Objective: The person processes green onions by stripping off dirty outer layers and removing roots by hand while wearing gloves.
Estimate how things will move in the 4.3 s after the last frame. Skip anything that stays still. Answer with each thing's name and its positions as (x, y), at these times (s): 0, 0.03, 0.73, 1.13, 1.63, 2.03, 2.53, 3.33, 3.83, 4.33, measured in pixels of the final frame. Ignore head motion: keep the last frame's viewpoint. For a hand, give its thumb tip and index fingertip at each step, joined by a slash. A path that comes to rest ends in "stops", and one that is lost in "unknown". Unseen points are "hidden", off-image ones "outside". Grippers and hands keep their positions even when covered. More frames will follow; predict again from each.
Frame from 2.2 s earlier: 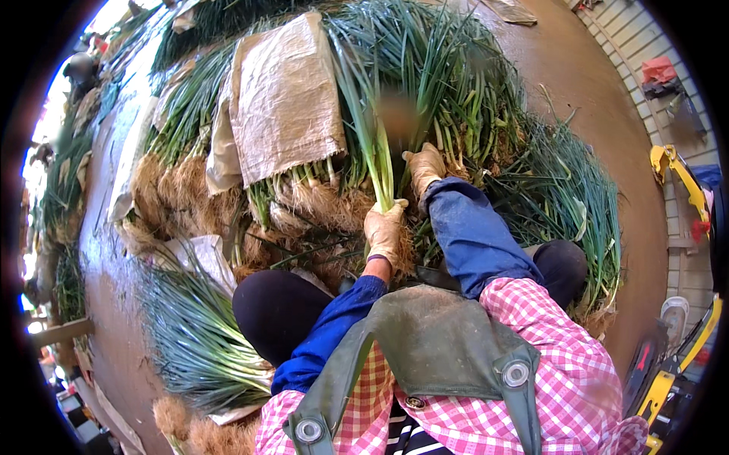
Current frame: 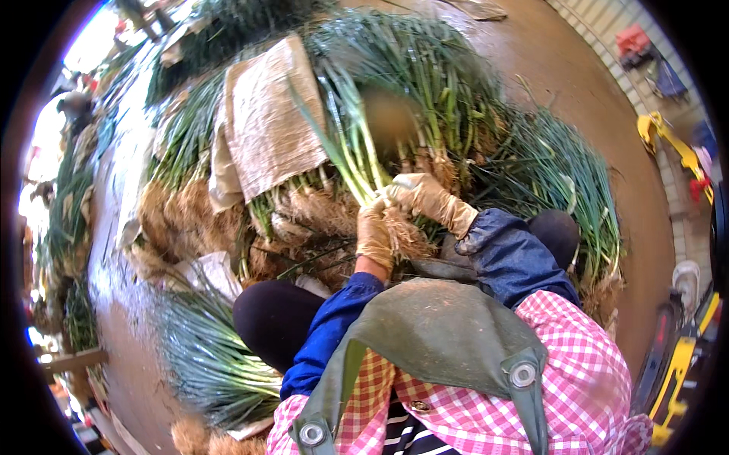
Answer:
bunch of green onions: (354, 163) (359, 158) (362, 165) (365, 171) (376, 170) (373, 169) (379, 166) (376, 168) (372, 169) (375, 164)
left hand: (381, 198)/(389, 195) (377, 197)/(387, 195) (389, 193)/(400, 189) (394, 196)/(402, 197) (397, 197)/(403, 195) (409, 204)/(411, 198) (397, 199)/(408, 197) (410, 204)/(418, 205) (402, 201)/(409, 200) (406, 190)/(411, 187)
right hand: (389, 191)/(390, 196) (390, 197)/(390, 199) (428, 202)/(424, 211) (390, 159)/(392, 170) (395, 151)/(385, 164) (399, 190)/(406, 195) (407, 207)/(412, 201) (364, 137)/(369, 128) (392, 215)/(388, 214) (618, 217)/(619, 209)

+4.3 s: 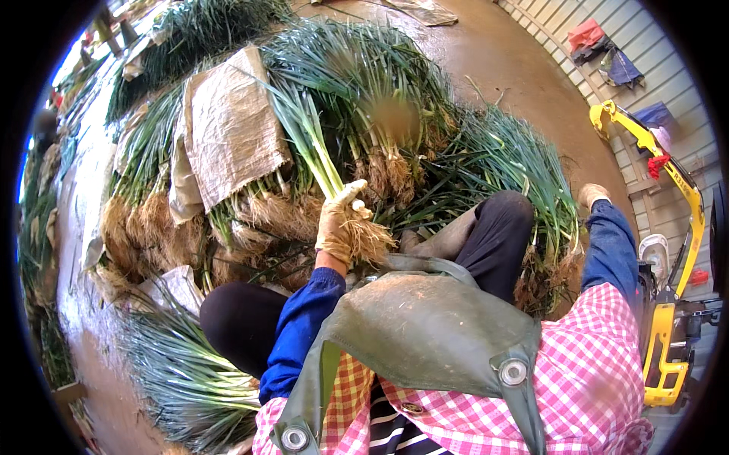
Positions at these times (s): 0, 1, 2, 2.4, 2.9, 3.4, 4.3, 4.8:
bunch of green onions: (321, 163) (319, 147) (317, 166) (325, 170) (323, 171) (314, 172) (309, 170) (318, 172)
small clump of green onions: hidden hidden hidden hidden hidden hidden (356, 133) (339, 144)
left hand: (353, 185)/(358, 182) (359, 194)/(368, 192) (348, 195)/(357, 190) (361, 199)/(367, 195) (344, 197)/(352, 194) (346, 200)/(352, 198) (351, 196)/(355, 191) (358, 196)/(360, 194)
right hand: (567, 190)/(568, 182) (355, 164)/(355, 173) (374, 145)/(357, 153) (334, 164)/(337, 169) (342, 149)/(340, 158) (375, 204)/(381, 219) (361, 121)/(360, 130) (336, 142)/(337, 137)

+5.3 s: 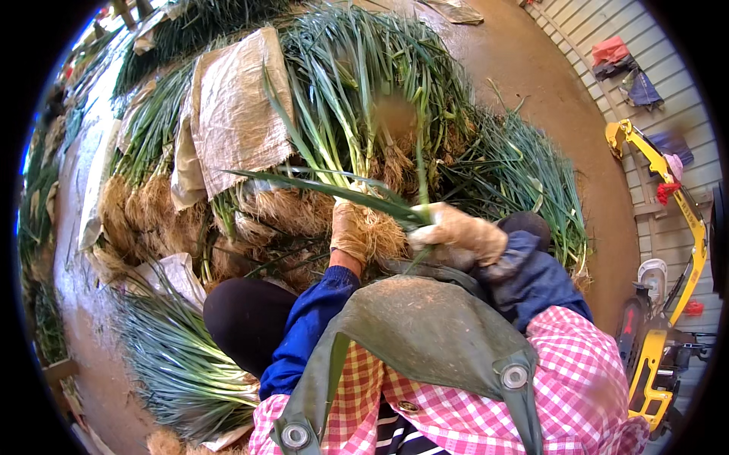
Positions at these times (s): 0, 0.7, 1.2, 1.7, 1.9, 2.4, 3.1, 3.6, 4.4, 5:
small clump of green onions: hidden hidden hidden (368, 107) (398, 97) (393, 110) stops
left hand: (353, 189)/(361, 185) (349, 191)/(364, 189) (366, 195)/(367, 194) (360, 191)/(370, 183) (370, 192)/(375, 184) (363, 194)/(367, 196) (347, 189)/(357, 191) (351, 197)/(358, 198) (366, 194)/(368, 193) (361, 199)/(371, 188)
right hand: (415, 236)/(408, 224) (374, 160)/(369, 168) (360, 174)/(370, 163) (385, 139)/(386, 145) (404, 118)/(414, 104) (354, 161)/(361, 168) (406, 226)/(398, 215) (353, 215)/(346, 206) (373, 144)/(376, 144) (362, 141)/(359, 147)

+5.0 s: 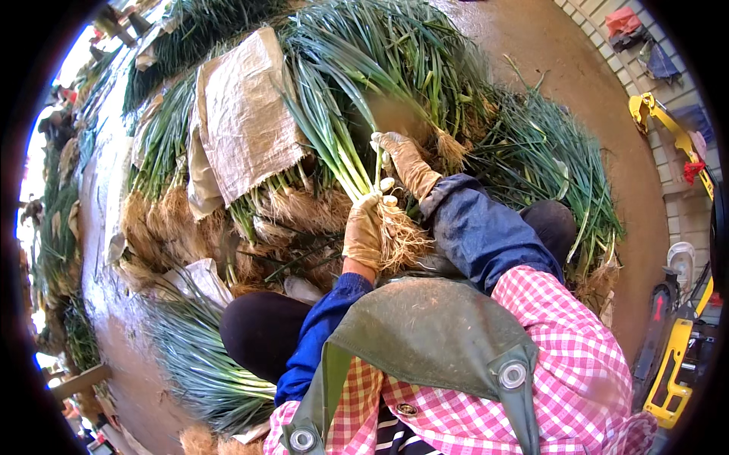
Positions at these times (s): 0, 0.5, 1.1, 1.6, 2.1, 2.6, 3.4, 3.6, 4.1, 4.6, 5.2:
small clump of green onions: (403, 100) (403, 100) (403, 100) (403, 100) (395, 96) (369, 120) hidden hidden hidden hidden hidden
left hand: (374, 197)/(384, 184) (367, 195)/(374, 189) (363, 186)/(376, 179) (368, 187)/(377, 189) (381, 196)/(384, 192) (375, 193)/(379, 188) (373, 195)/(378, 185) (375, 192)/(379, 182) (378, 194)/(381, 184) (377, 194)/(381, 189) (386, 195)/(380, 189)
right hand: (372, 136)/(370, 141) (374, 161)/(384, 167) (456, 229)/(454, 223) (374, 206)/(370, 200) (418, 149)/(425, 140) (376, 154)/(381, 158) (395, 235)/(398, 238) (426, 255)/(424, 248) (374, 137)/(367, 145) (394, 175)/(393, 169) (374, 161)/(383, 149)

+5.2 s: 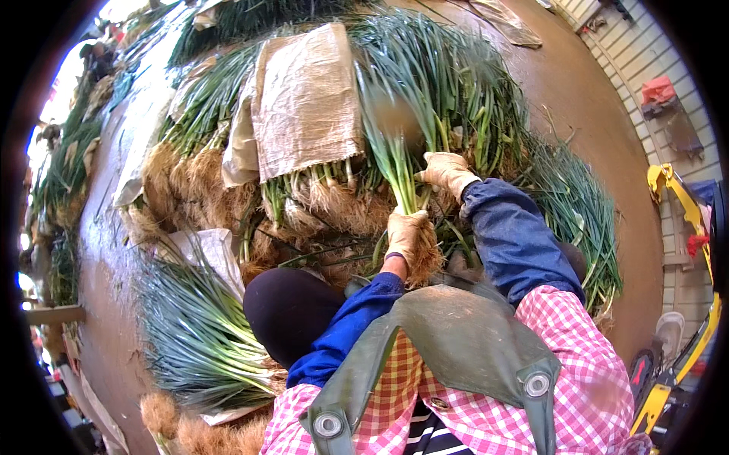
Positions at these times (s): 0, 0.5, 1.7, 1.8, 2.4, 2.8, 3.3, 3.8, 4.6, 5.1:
bunch of green onions: (399, 173) (403, 175) (397, 179) (398, 179) (403, 174) (412, 176) (405, 176) (403, 174) (403, 178) (418, 175)
single green onion: (429, 131) (434, 148) (424, 147) hidden hidden hidden hidden hidden hidden hidden
single green onion: hidden hidden hidden hidden hidden hidden hidden hidden (443, 132) (458, 140)
left hand: (424, 211)/(419, 204) (431, 210)/(427, 204) (417, 210)/(420, 208) (417, 207)/(420, 207) (424, 214)/(423, 205) (430, 209)/(430, 207) (418, 208)/(429, 206) (413, 199)/(425, 199) (423, 210)/(428, 213) (415, 205)/(422, 202)
right hand: (419, 177)/(428, 168) (422, 195)/(424, 191) (411, 169)/(420, 168) (411, 200)/(417, 196) (409, 210)/(425, 199) (429, 217)/(431, 214) (435, 288)/(435, 281) (422, 186)/(415, 197) (447, 258)/(449, 256) (446, 177)/(441, 179)

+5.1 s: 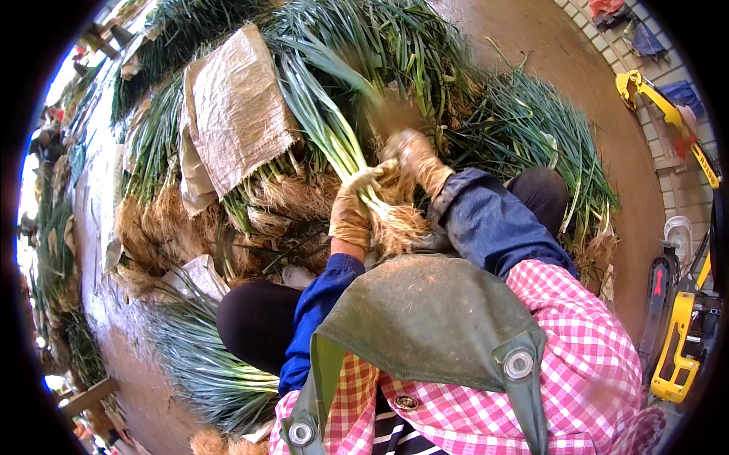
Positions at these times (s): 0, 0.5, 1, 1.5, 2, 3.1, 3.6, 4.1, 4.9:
bunch of green onions: (341, 144) (342, 149) (341, 150) (329, 158) (348, 143) (319, 151) (331, 146) (326, 152) (320, 159)
single green onion: (370, 93) (363, 87) (363, 87) (363, 87) (358, 71) (319, 105) (324, 95) hidden hidden
left hand: (349, 176)/(356, 170) (364, 176)/(375, 168) (359, 164)/(379, 160) (365, 174)/(373, 168) (378, 174)/(390, 170) (350, 174)/(357, 168) (362, 175)/(370, 171) (354, 179)/(361, 176) (349, 208)/(349, 196)
right hand: (379, 134)/(375, 138) (366, 150)/(368, 154) (391, 192)/(388, 195) (358, 144)/(348, 126) (391, 68)/(393, 62) (416, 221)/(412, 212) (330, 110)/(333, 112) (334, 128)/(343, 129) (321, 121)/(298, 139)

